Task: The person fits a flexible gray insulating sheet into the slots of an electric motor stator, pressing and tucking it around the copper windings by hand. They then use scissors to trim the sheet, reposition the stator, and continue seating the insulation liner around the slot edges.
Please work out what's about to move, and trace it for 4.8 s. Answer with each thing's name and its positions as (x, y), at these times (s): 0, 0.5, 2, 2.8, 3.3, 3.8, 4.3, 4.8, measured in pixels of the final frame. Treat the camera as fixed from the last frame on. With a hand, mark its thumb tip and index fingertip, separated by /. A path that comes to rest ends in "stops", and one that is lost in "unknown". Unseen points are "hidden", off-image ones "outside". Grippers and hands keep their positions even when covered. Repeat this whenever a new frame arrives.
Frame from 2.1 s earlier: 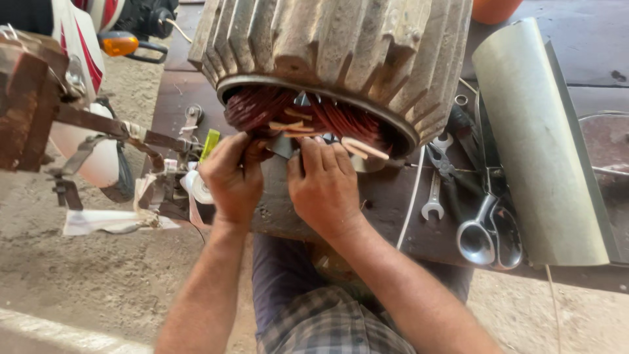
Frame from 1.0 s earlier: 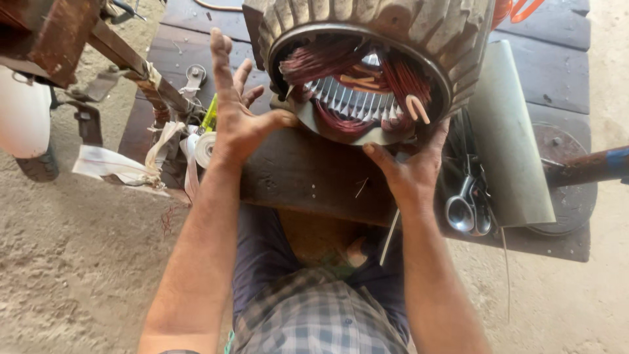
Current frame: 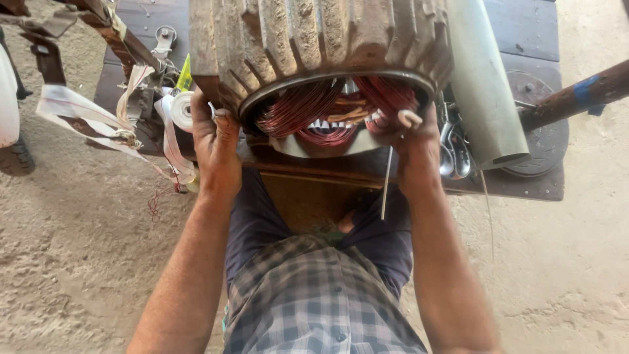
ribbed metal motor stator with copper windings: (322, 61) (336, 89) (331, 79) (330, 69) stops
flexible gray insulating strip: (326, 151) (326, 151) (326, 151) (315, 156) (316, 154) (314, 157) stops
left hand: (222, 113)/(212, 77) (298, 189)/(291, 183) (300, 172)/(209, 99) (310, 169)/(310, 157) (304, 158)/(312, 157) stops
right hand: (414, 108)/(407, 91) (349, 194)/(404, 152) (324, 178)/(367, 147) (350, 174)/(412, 138) (346, 174)/(411, 133) (332, 180)/(330, 155) (333, 175)/(331, 157) (337, 174)/(332, 161)

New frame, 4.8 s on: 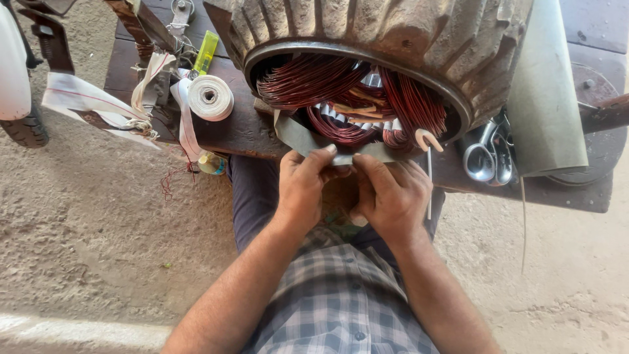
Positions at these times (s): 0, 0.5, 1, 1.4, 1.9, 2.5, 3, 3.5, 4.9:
flexible gray insulating strip: (342, 156) (343, 156) (345, 152) (346, 154) (340, 155) (346, 146) (358, 145) (350, 139) (358, 143)
left hand: (325, 149)/(335, 152) (326, 144)/(335, 144) (328, 149)/(337, 154) (329, 152)/(335, 156) (327, 152)/(338, 160) (339, 158)/(346, 153) (341, 150)/(343, 151) (341, 146)/(349, 143) (337, 140)/(343, 136)
right hand: (363, 171)/(360, 157) (364, 166)/(361, 155) (362, 164)/(359, 150) (361, 162)/(360, 154) (360, 163)/(360, 156) (368, 156)/(367, 146) (370, 153)/(370, 146) (372, 149)/(371, 141) (368, 150)/(371, 139)

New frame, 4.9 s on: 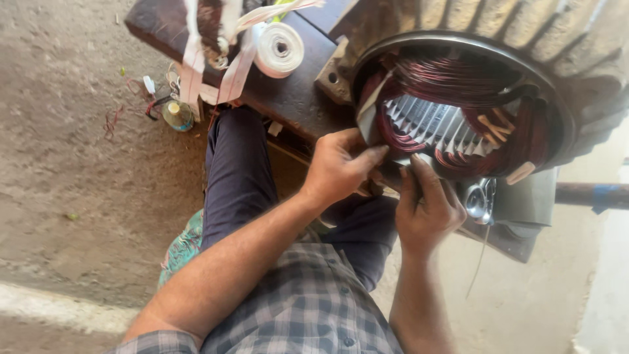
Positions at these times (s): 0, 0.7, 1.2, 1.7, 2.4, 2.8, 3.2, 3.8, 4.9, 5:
flexible gray insulating strip: (395, 157) (387, 159) (385, 160) (365, 126) (356, 115) (356, 117) (362, 119) (362, 123) (358, 112) (352, 105)
left hand: (384, 148)/(387, 146) (375, 145)/(380, 150) (371, 147)/(375, 150) (341, 113)/(332, 115) (347, 114)/(344, 109) (351, 117)/(346, 112) (365, 113)/(359, 108) (369, 106)/(364, 74) (349, 104)/(356, 78) (347, 100)/(348, 79)
right hand: (406, 167)/(416, 158) (404, 169)/(411, 159) (403, 173)/(410, 159) (361, 166)/(378, 140) (356, 141)/(366, 115) (353, 143)/(368, 117) (350, 141)/(370, 113) (353, 146)/(369, 114) (359, 138)/(368, 108) (358, 136)/(366, 107)

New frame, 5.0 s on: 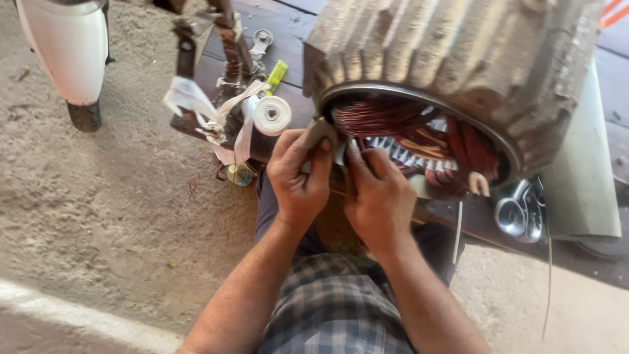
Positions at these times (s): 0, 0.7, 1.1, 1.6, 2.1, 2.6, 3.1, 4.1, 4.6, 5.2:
flexible gray insulating strip: (332, 144) (343, 128) (339, 125) (349, 135) (350, 123) (350, 125) (354, 127) (343, 155) (340, 160) (330, 160)
left hand: (325, 141)/(320, 124) (332, 139)/(323, 130) (328, 137)/(316, 130) (330, 144)/(321, 135) (339, 141)/(336, 128) (328, 151)/(323, 131) (335, 143)/(329, 123) (326, 152)/(326, 142) (335, 163)/(330, 143) (330, 153)/(328, 127)
right hand: (347, 169)/(347, 142) (349, 154)/(347, 139) (348, 159)/(343, 141) (354, 157)/(348, 147) (339, 165)/(350, 164) (343, 158)/(348, 155) (348, 162)/(353, 146) (350, 167)/(354, 158) (347, 176)/(350, 157) (333, 178)/(331, 160)

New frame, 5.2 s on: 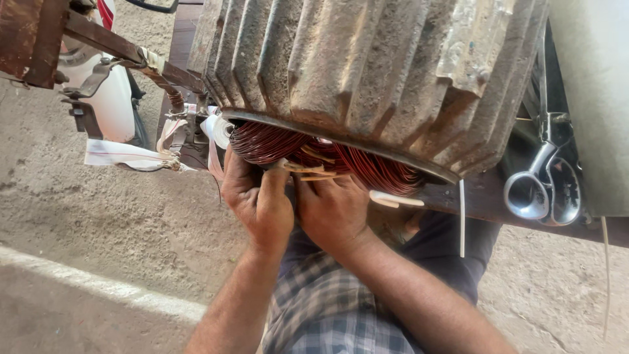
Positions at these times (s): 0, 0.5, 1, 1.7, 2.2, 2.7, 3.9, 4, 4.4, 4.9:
flexible gray insulating strip: (285, 165) (292, 144) (305, 133) (310, 131) (311, 118) (304, 141) (291, 160) (289, 161) (284, 165) (283, 162)
left hand: (278, 160)/(265, 133) (280, 149)/(270, 128) (274, 157)/(281, 151) (250, 164)/(246, 156) (263, 154)/(240, 144) (259, 152)/(246, 150) (266, 156)/(257, 144) (264, 157)/(258, 147) (268, 160)/(263, 154) (264, 151)/(261, 145)
right hand: (298, 181)/(293, 162) (299, 171)/(296, 143) (314, 167)/(309, 142) (295, 170)/(296, 152) (295, 164)/(296, 148) (303, 167)/(298, 146) (302, 182)/(296, 163) (303, 189)/(298, 163) (302, 181)/(296, 153) (301, 183)/(298, 153)

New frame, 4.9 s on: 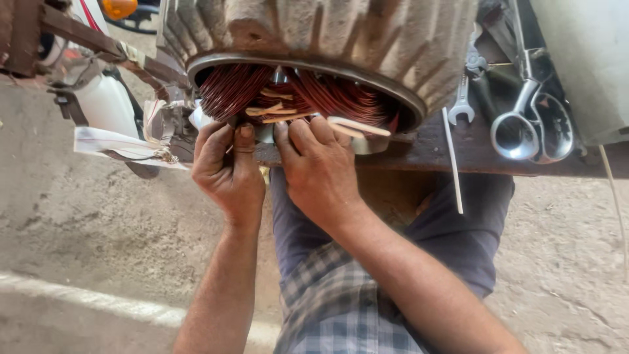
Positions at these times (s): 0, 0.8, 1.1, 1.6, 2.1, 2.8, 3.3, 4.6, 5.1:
ribbed metal motor stator with copper windings: (314, 57) (314, 57) (314, 57) (314, 57) (314, 57) (314, 57) (340, 25) (342, 63) (345, 60)
flexible gray insulating strip: (266, 135) (269, 133) (269, 125) (266, 119) (273, 118) (330, 136) (330, 136) hidden hidden
left hand: (247, 126)/(243, 121) (250, 129)/(243, 117) (250, 118)/(246, 105) (246, 111)/(245, 99) (261, 123)/(241, 102) (311, 149)/(231, 85) (310, 140)/(229, 77) (292, 163)/(234, 130) (319, 158)/(327, 156)
right hand: (286, 153)/(279, 122) (293, 156)/(279, 124) (293, 146)/(279, 111) (290, 138)/(279, 109) (292, 146)/(278, 112) (366, 177)/(473, 90) (358, 155)/(458, 100) (361, 169)/(382, 135) (341, 165)/(342, 149)

